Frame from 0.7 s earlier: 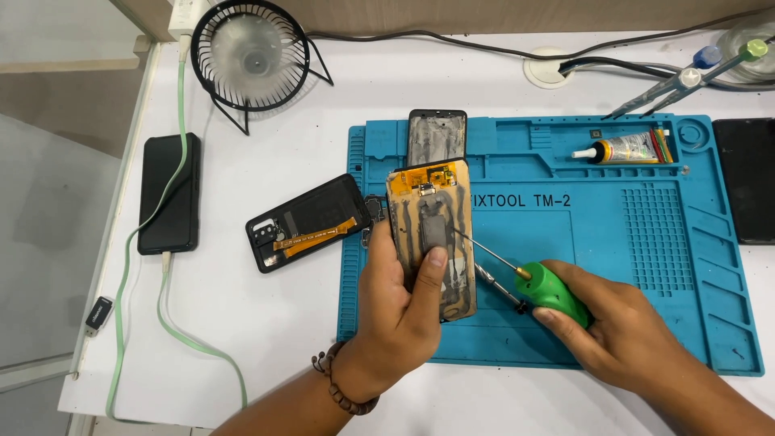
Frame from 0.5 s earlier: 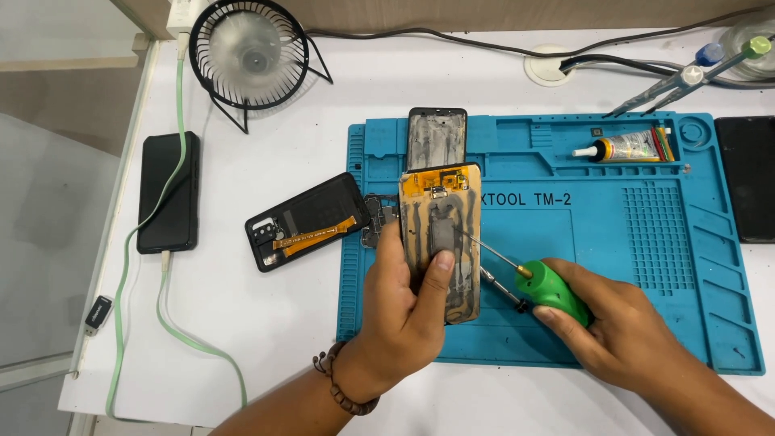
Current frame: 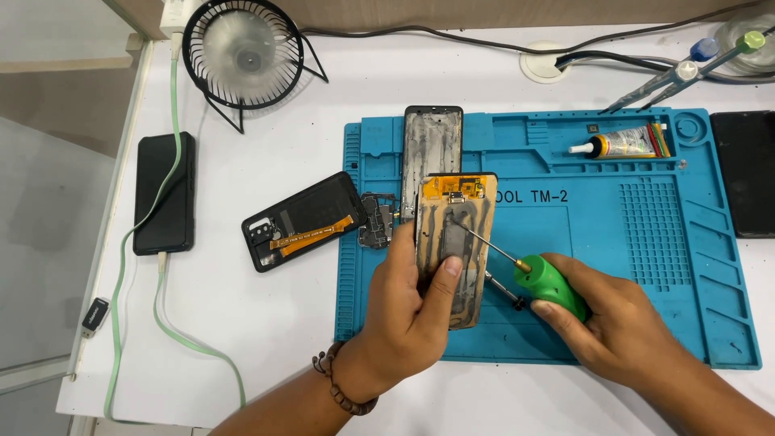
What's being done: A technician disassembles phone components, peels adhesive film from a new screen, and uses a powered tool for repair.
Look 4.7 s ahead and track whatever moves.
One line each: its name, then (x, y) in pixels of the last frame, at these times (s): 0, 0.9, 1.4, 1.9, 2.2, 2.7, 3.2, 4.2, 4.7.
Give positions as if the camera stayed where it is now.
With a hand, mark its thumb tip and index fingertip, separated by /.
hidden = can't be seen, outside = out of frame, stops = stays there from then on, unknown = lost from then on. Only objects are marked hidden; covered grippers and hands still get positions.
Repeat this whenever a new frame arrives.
copper-backed phone screen with orange flex circuit: (453, 249) (456, 251) (456, 251) (466, 256) (465, 256) (474, 256) stops
left hand: (455, 261)/(452, 228) (457, 260)/(456, 234) (457, 259)/(455, 249) (466, 266)/(467, 249) (463, 265)/(461, 248) (471, 266)/(474, 243) (472, 268)/(465, 270) stops

